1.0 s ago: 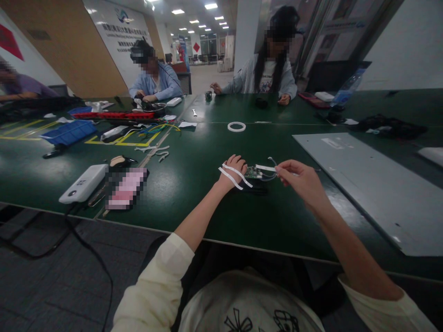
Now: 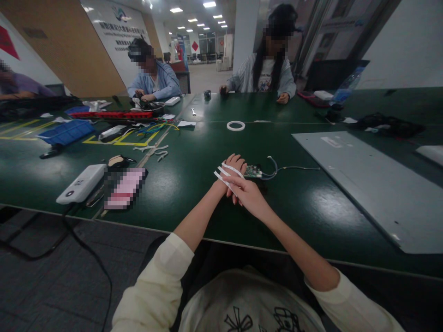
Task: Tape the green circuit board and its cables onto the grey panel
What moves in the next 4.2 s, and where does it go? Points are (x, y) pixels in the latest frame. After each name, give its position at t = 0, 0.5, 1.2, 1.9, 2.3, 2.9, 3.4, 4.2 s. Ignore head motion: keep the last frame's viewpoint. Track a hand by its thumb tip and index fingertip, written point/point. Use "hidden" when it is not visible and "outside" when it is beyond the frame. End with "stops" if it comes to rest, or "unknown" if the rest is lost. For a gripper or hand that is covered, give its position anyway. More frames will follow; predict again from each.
green circuit board in black bracket with cables: (254, 172) (254, 174) (253, 174) (253, 174) (253, 173) (251, 174) (252, 173) (273, 144)
grey metal panel: (372, 180) (372, 180) (372, 180) (372, 180) (372, 180) (377, 180) (385, 182) (359, 195)
white tape strip: (235, 171) (237, 172) (237, 172) (236, 172) (236, 171) (231, 177) (231, 176) (233, 153)
white tape strip: (226, 173) (227, 176) (229, 178) (228, 177) (228, 177) (221, 176) (221, 176) (216, 155)
white tape strip: (221, 179) (221, 178) (220, 178) (222, 180) (224, 183) (214, 182) (215, 182) (207, 162)
left hand: (245, 165)/(244, 162) (245, 165)/(244, 162) (245, 164)/(245, 163) (245, 164)/(245, 162) (245, 163)/(245, 164) (251, 194)/(251, 163) (249, 192)/(253, 161) (266, 170)/(272, 120)
right hand: (229, 184)/(221, 179) (227, 193)/(222, 179) (229, 206)/(225, 184) (236, 205)/(230, 191) (278, 171)/(274, 163) (314, 163)/(319, 157) (313, 164)/(313, 156) (280, 191)/(279, 168)

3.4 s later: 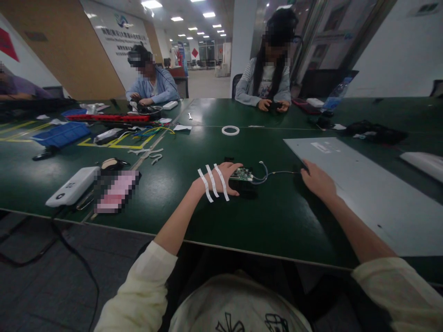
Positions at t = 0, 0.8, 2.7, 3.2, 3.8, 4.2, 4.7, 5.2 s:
green circuit board in black bracket with cables: (242, 177) (257, 149) (249, 182) (248, 184) stops
grey metal panel: (365, 186) (336, 198) (257, 191) stops
white tape strip: (222, 180) (220, 157) (227, 184) (222, 189) (216, 194) stops
white tape strip: (212, 180) (204, 159) (216, 183) (211, 189) (205, 197) stops
white tape strip: (206, 185) (194, 166) (208, 189) (203, 195) (197, 202) stops
left hand: (239, 195)/(243, 165) (251, 174)/(257, 127) (242, 203)/(249, 166) unknown
right hand: (302, 169)/(303, 161) (268, 195)/(268, 172) (246, 242)/(228, 229) (249, 247)/(233, 236) (250, 240)/(236, 232) (260, 204)/(255, 170) stops

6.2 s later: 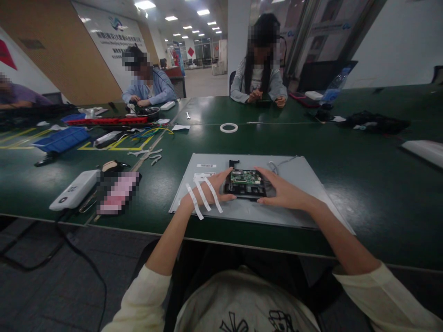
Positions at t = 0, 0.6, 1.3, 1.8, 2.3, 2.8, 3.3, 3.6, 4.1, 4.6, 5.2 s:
green circuit board in black bracket with cables: (245, 182) (245, 181) (244, 182) (242, 179) (234, 178) (234, 176) (252, 166) (261, 172) stops
white tape strip: (214, 193) (213, 192) (213, 189) (209, 184) (226, 205) (220, 204) (190, 205) (188, 210) (185, 220) (178, 218) (219, 219)
white tape strip: (202, 196) (201, 194) (202, 194) (200, 193) (219, 216) (213, 216) (181, 220) (176, 226) (176, 235) (172, 234) (211, 229)
white tape strip: (195, 202) (194, 201) (194, 201) (195, 202) (213, 229) (208, 229) (177, 235) (171, 242) (172, 250) (170, 248) (204, 242)
left hand: (235, 198)/(233, 168) (235, 197)/(232, 168) (229, 189)/(230, 167) (222, 175)/(221, 168) (238, 196)/(232, 188) (226, 192)/(226, 185) (203, 182)/(203, 175) (201, 189)/(202, 181) (196, 201)/(199, 193) (185, 201)/(191, 198) (232, 205)/(228, 186)
right hand: (259, 201)/(255, 167) (259, 202)/(255, 168) (260, 203)/(255, 169) (251, 192)/(254, 170) (250, 193)/(240, 175) (246, 167)/(241, 164) (265, 170)/(268, 167) (272, 183)/(273, 171) (275, 184)/(276, 171) (275, 185)/(275, 173) (276, 183)/(279, 166)

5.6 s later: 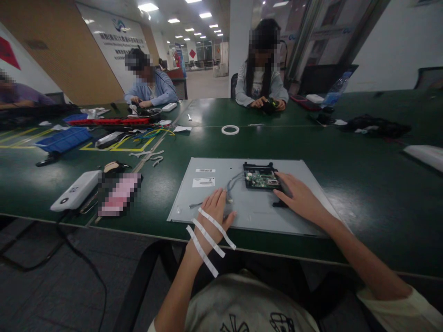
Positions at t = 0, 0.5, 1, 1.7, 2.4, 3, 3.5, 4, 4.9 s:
green circuit board in black bracket with cables: (261, 178) (261, 178) (261, 180) (260, 182) (254, 183) (252, 182) (251, 182) (255, 182) (258, 183)
white tape strip: (218, 227) (219, 225) (215, 229) (217, 225) (204, 218) (210, 223) (234, 222) (243, 208) (266, 160)
white tape strip: (209, 238) (210, 237) (206, 242) (209, 240) (198, 233) (201, 237) (225, 238) (235, 221) (220, 181)
white tape strip: (201, 252) (203, 251) (199, 258) (203, 255) (191, 247) (196, 252) (219, 251) (228, 234) (215, 194)
left hand: (231, 212)/(227, 193) (232, 211)/(231, 197) (228, 212)/(228, 198) (224, 207)/(227, 195) (211, 204)/(219, 197) (215, 205)/(220, 196) (241, 205)/(245, 200) (249, 192)/(251, 187) (232, 161)/(236, 156)
right hand: (276, 191)/(275, 174) (275, 192)/(273, 178) (274, 193)/(272, 180) (276, 190)/(274, 186) (268, 190)/(267, 186) (266, 190)/(265, 185) (268, 188)/(265, 182) (262, 212)/(257, 222) (279, 174)/(277, 180)

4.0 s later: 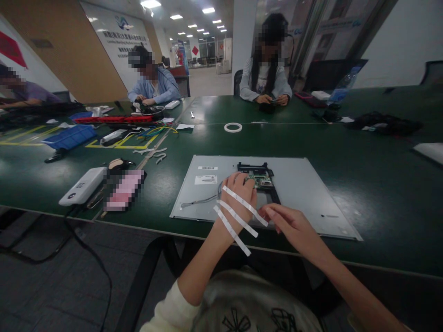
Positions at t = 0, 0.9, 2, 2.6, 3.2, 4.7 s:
white tape strip: (246, 205) (270, 157) (268, 171) stops
white tape strip: (237, 218) (223, 178) (244, 182) stops
white tape strip: (231, 231) (218, 190) (240, 190) stops
left hand: (253, 189)/(254, 184) (236, 158)/(239, 154) (259, 173)/(262, 163) (258, 173)/(260, 163) (259, 174)/(262, 168) (259, 174)/(259, 170)
right hand: (266, 209)/(260, 218) (283, 172)/(281, 177) (275, 176)/(276, 184) (277, 177)/(276, 185) (275, 177)/(276, 186) (271, 186)/(267, 187)

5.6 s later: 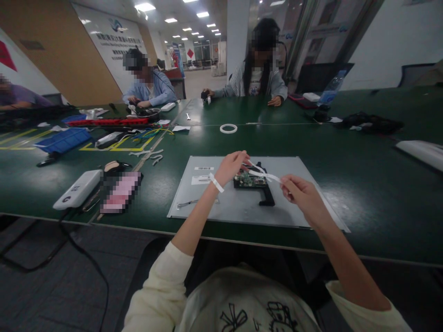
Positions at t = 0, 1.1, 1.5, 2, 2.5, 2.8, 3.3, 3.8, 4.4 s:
white tape strip: (265, 175) (268, 192) stops
white tape strip: (216, 183) (247, 218) (243, 218) (237, 220) (234, 217) (236, 220) (243, 174) (226, 175) (230, 178)
left hand: (246, 153)/(251, 161) (263, 192)/(257, 196) (257, 193)/(251, 196) (250, 193)/(247, 197) (249, 193)/(246, 196) (249, 193)/(247, 197) (249, 197)/(248, 200) (217, 192)/(221, 186) (219, 193)/(224, 190)
right hand: (279, 179)/(281, 190) (274, 191)/(281, 197) (279, 191)/(285, 189) (278, 193)/(280, 191) (245, 233)/(242, 217) (248, 238)/(241, 231) (252, 192)/(247, 188) (228, 187)/(223, 180) (230, 176)/(221, 176)

